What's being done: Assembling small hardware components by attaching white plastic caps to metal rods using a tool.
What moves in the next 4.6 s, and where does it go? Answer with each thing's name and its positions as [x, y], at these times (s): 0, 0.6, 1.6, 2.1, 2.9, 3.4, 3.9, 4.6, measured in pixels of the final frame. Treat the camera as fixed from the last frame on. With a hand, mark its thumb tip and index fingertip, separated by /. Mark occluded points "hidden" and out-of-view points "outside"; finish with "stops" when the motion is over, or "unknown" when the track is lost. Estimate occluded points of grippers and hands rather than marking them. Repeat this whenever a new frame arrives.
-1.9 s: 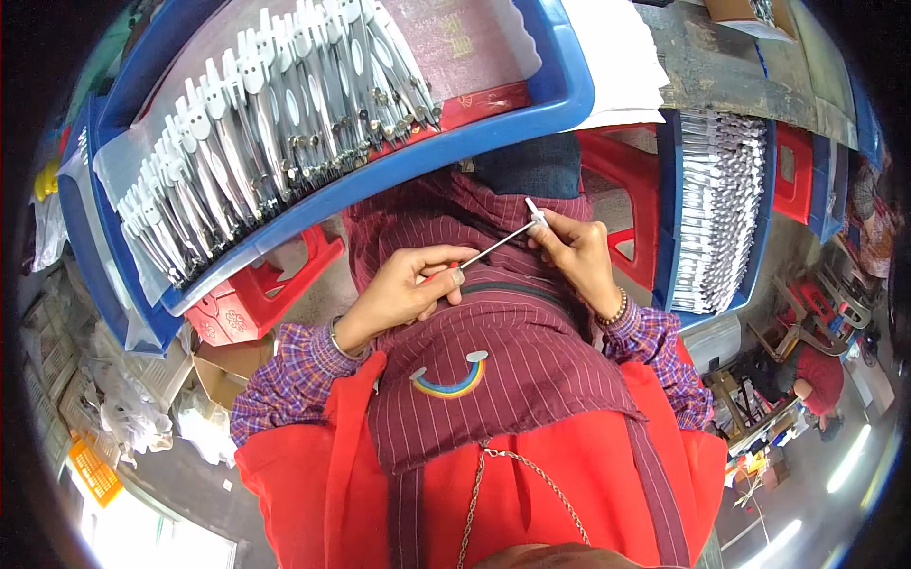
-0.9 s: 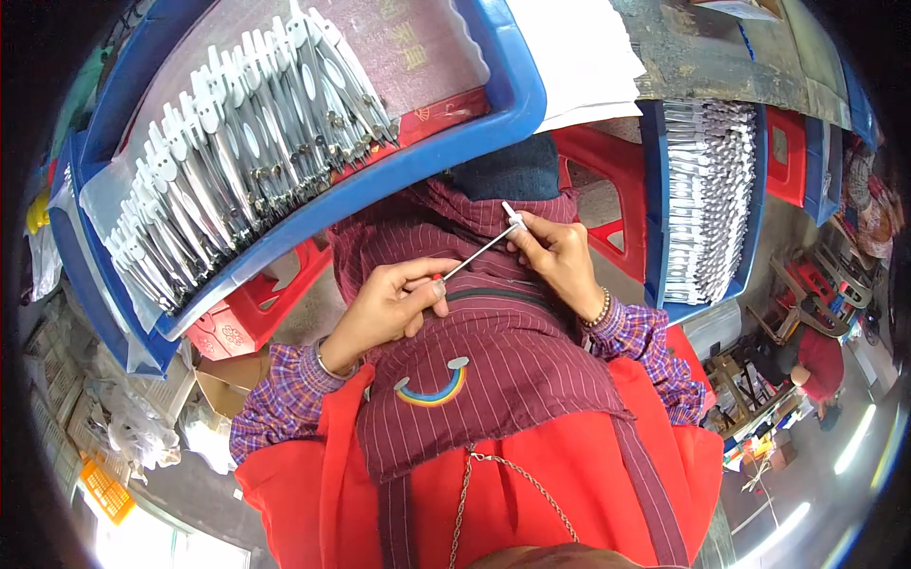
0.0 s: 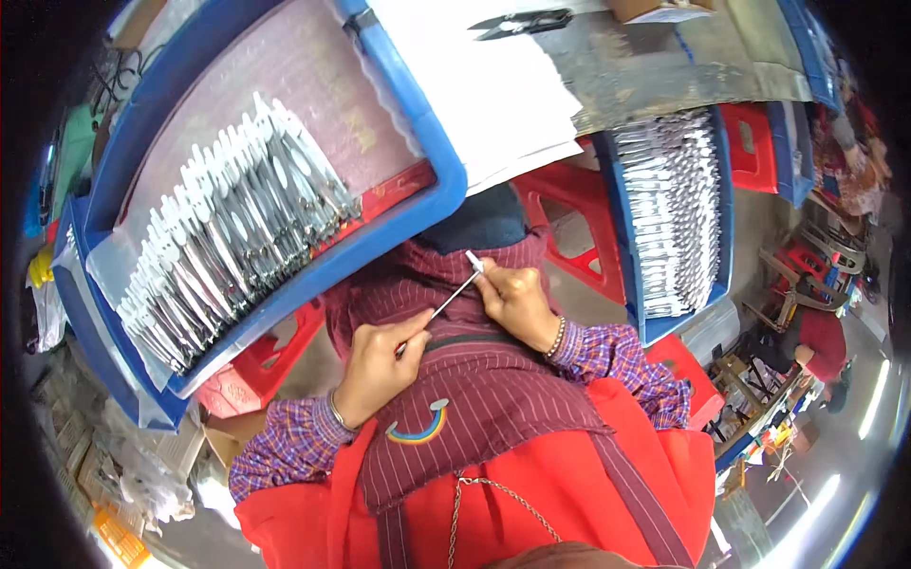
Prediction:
red-handled screwdriver: [436, 313] [436, 304] [446, 300] [449, 297] [452, 293] [454, 294] [458, 266] [439, 287]
metal drawing compass with white cap: [483, 273] [532, 250] [637, 196] [632, 195] [638, 194] [634, 194] hidden hidden
left hand: [425, 335]/[429, 313] [422, 331]/[425, 308] [436, 325]/[438, 306] [440, 322]/[441, 305] [442, 318]/[443, 302] [442, 320]/[444, 303] [449, 318]/[444, 293] [445, 319]/[450, 312]
right hand: [479, 278]/[481, 273] [525, 257]/[517, 236] [658, 198]/[654, 201] [654, 196]/[645, 201] [659, 202]/[653, 205] [653, 193]/[644, 201] [660, 205]/[654, 208] [298, 119]/[248, 113]

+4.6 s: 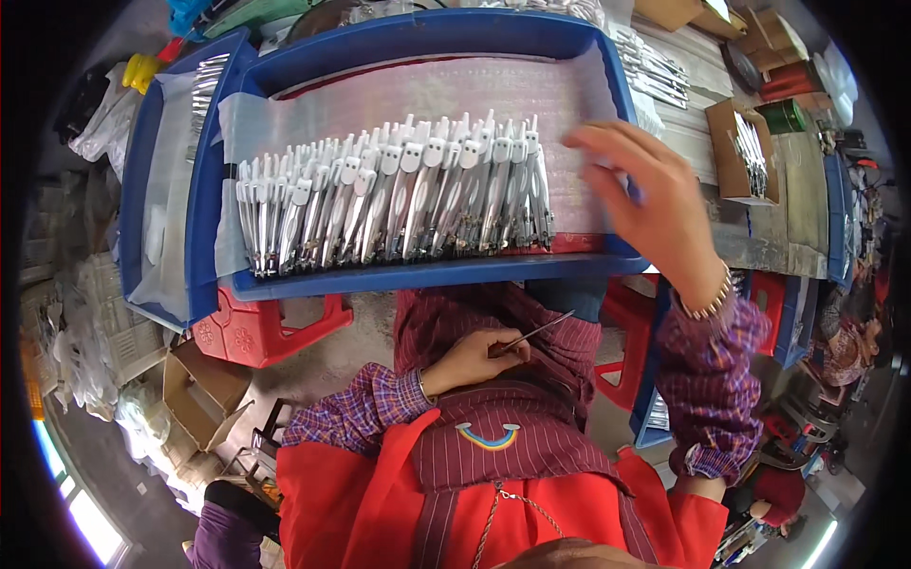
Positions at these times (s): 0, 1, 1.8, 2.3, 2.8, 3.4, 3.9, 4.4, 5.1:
red-handled screwdriver: [527, 336] [511, 312] [510, 322] [502, 322] [500, 324] [497, 324] [501, 324] [503, 323] [525, 342]
metal drawing compass with white cap: hidden [686, 229] [574, 341] stops
left hand: [520, 363]/[527, 358] [515, 355]/[514, 349] [528, 348]/[521, 348] [520, 348]/[520, 343] [518, 343]/[521, 339] [515, 342]/[516, 338] [518, 348]/[518, 346] [525, 347]/[522, 341] [509, 366]/[519, 341]
right hand: [595, 171]/[579, 143] [724, 243]/[724, 212] [569, 338]/[560, 334] [569, 336]/[560, 333] [569, 336]/[560, 333] [571, 335]/[561, 332] [572, 335]/[562, 332] [574, 334]/[562, 332] [579, 331]/[562, 333]

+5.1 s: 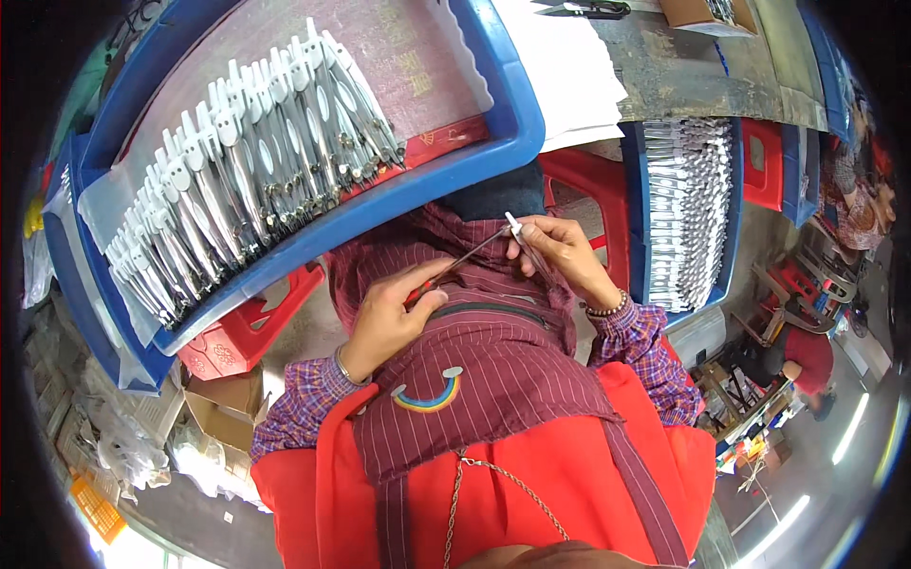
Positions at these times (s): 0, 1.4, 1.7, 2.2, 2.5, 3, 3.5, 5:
red-handled screwdriver: [455, 265] [443, 287] [446, 288] [452, 282] [448, 289] stops
metal drawing compass with white cap: [527, 246] [510, 243] [509, 243] [516, 239] [516, 242] [510, 241] stops
left hand: [443, 299]/[447, 266] [422, 293]/[442, 282] [422, 294]/[445, 287] [436, 297]/[449, 280] [429, 294]/[450, 283] [429, 290]/[450, 289] [431, 293]/[447, 281] [430, 295]/[453, 289]
right hand: [524, 230]/[506, 235] [505, 245]/[503, 224] [504, 246]/[503, 224] [510, 240]/[506, 222] [511, 243]/[507, 224] [505, 243]/[504, 227] stops

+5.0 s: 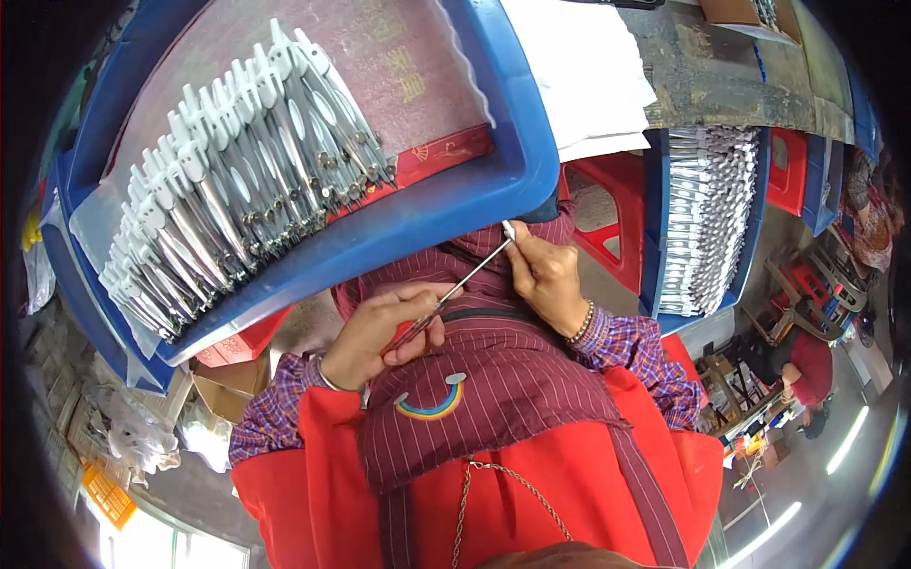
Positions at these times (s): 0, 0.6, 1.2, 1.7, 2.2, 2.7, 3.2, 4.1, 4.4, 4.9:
red-handled screwdriver: [447, 296] [445, 292] [451, 278] [437, 268] [444, 270] [449, 269] [450, 268] [459, 265] [461, 240] [457, 239]
metal drawing compass with white cap: [514, 240] [511, 237] [504, 231] [525, 230] [667, 236] [663, 207] [667, 190] hidden hidden hidden
left hand: [433, 301]/[458, 292] [432, 307]/[449, 283] [433, 302]/[439, 281] [420, 299]/[429, 268] [435, 302]/[437, 283] [440, 303]/[442, 282] [445, 298]/[445, 281] [462, 291]/[455, 270] [450, 272]/[448, 256] [456, 272]/[450, 253]
right hand: [509, 244]/[508, 227] [507, 241]/[508, 229] [502, 241]/[504, 228] [522, 235]/[519, 227] [683, 222]/[670, 212] [684, 207]/[679, 203] [676, 202]/[671, 196] [530, 351]/[521, 359] [446, 557]/outside outside

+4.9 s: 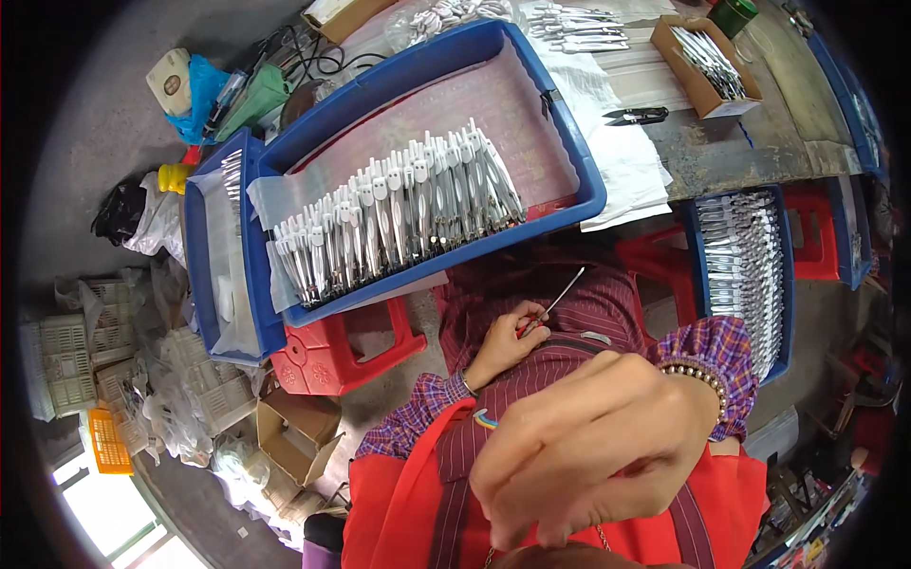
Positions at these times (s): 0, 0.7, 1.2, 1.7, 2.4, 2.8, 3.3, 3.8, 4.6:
red-handled screwdriver: [549, 307] [540, 304] [520, 305] [515, 309] [541, 318] [549, 327] [551, 329] [541, 328] [546, 322]
metal drawing compass with white cap: hidden hidden hidden [490, 129] [609, 317] [603, 324] [601, 327] [590, 319] [587, 318]
left hand: [547, 332]/[543, 319] [534, 331]/[530, 311] [523, 324]/[519, 311] [515, 330]/[512, 319] [531, 344]/[535, 319] [538, 347]/[541, 326] [540, 348]/[546, 329] [532, 334]/[537, 329] [540, 335]/[544, 325]
right hand: [545, 532]/[513, 524] [473, 155]/[476, 135] [442, 165]/[440, 147] [486, 95]/[471, 84] [601, 302]/[591, 289] [593, 309]/[584, 299] [591, 316]/[585, 303] [586, 317]/[581, 302] [581, 315]/[584, 306]

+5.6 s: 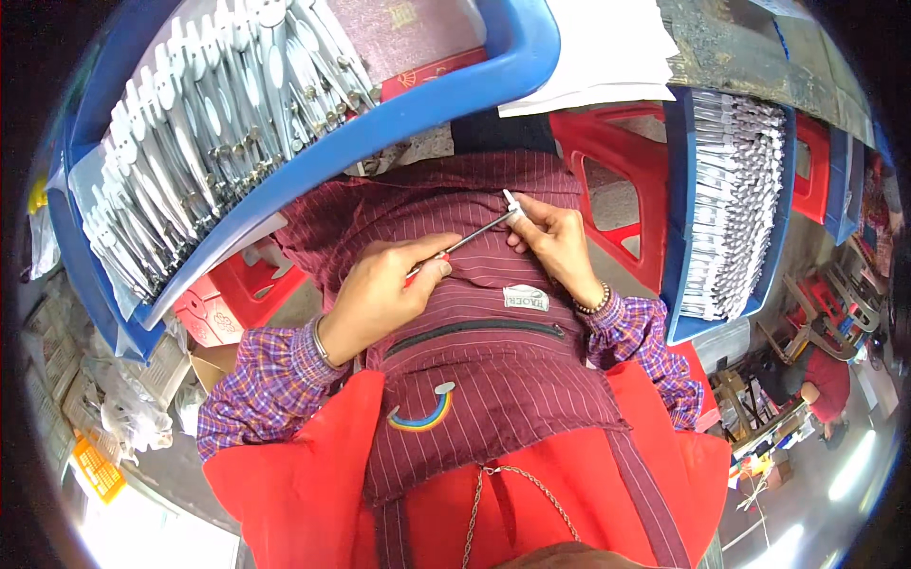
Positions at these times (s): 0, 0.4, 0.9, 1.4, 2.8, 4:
red-handled screwdriver: [450, 249] [450, 252] [465, 231] [455, 237] [477, 265] [481, 261]
metal drawing compass with white cap: [521, 220] [514, 224] [511, 218] [512, 219] [698, 219] hidden
left hand: [446, 265]/[450, 241] [447, 255]/[457, 252] [452, 261]/[460, 232] [436, 259]/[451, 227] [465, 288]/[468, 264] [468, 283]/[469, 263]
right hand: [514, 215]/[505, 195] [509, 221]/[507, 201] [504, 216]/[509, 203] [508, 218]/[498, 200] [715, 212]/[709, 208] [683, 237]/[699, 191]

